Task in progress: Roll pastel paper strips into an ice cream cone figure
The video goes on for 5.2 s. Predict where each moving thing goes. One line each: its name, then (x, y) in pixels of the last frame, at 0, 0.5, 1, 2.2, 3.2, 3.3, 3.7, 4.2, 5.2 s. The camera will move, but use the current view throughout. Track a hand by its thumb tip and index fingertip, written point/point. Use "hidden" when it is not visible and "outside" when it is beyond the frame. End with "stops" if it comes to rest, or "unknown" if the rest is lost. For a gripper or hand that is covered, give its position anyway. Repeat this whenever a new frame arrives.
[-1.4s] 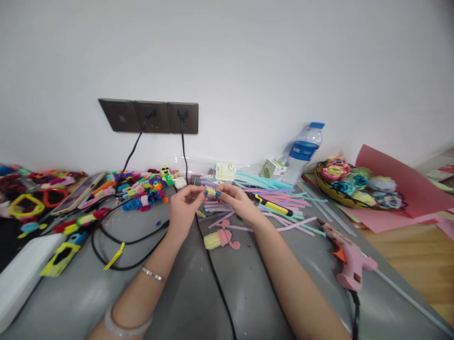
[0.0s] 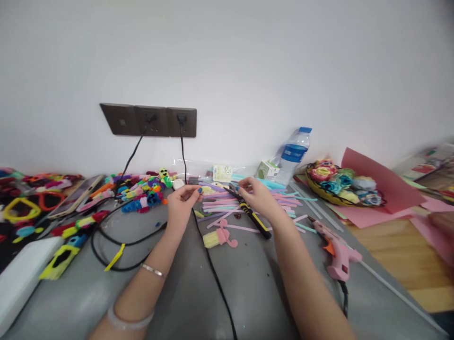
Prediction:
black and yellow scissors: (248, 210) (254, 211) (247, 187) (221, 192) (221, 192) (221, 192) (221, 192) (227, 189) (234, 189)
small blue pipe cleaner piece: (200, 190) (197, 189) (195, 187) (194, 189) (194, 190) (195, 191) (195, 191) (190, 186) (200, 191)
left hand: (201, 190)/(200, 188) (199, 188)/(196, 186) (197, 186)/(194, 184) (195, 189)/(194, 187) (193, 192)/(192, 193) (193, 192)/(192, 194) (192, 193)/(192, 194) (193, 184)/(198, 189) (203, 190)/(209, 203)
right hand: (238, 189)/(238, 187) (251, 213)/(257, 202) (250, 198)/(252, 187) (225, 199)/(223, 187) (226, 198)/(225, 189) (227, 199)/(225, 188) (226, 198)/(226, 190) (229, 197)/(227, 187) (232, 197)/(230, 190)

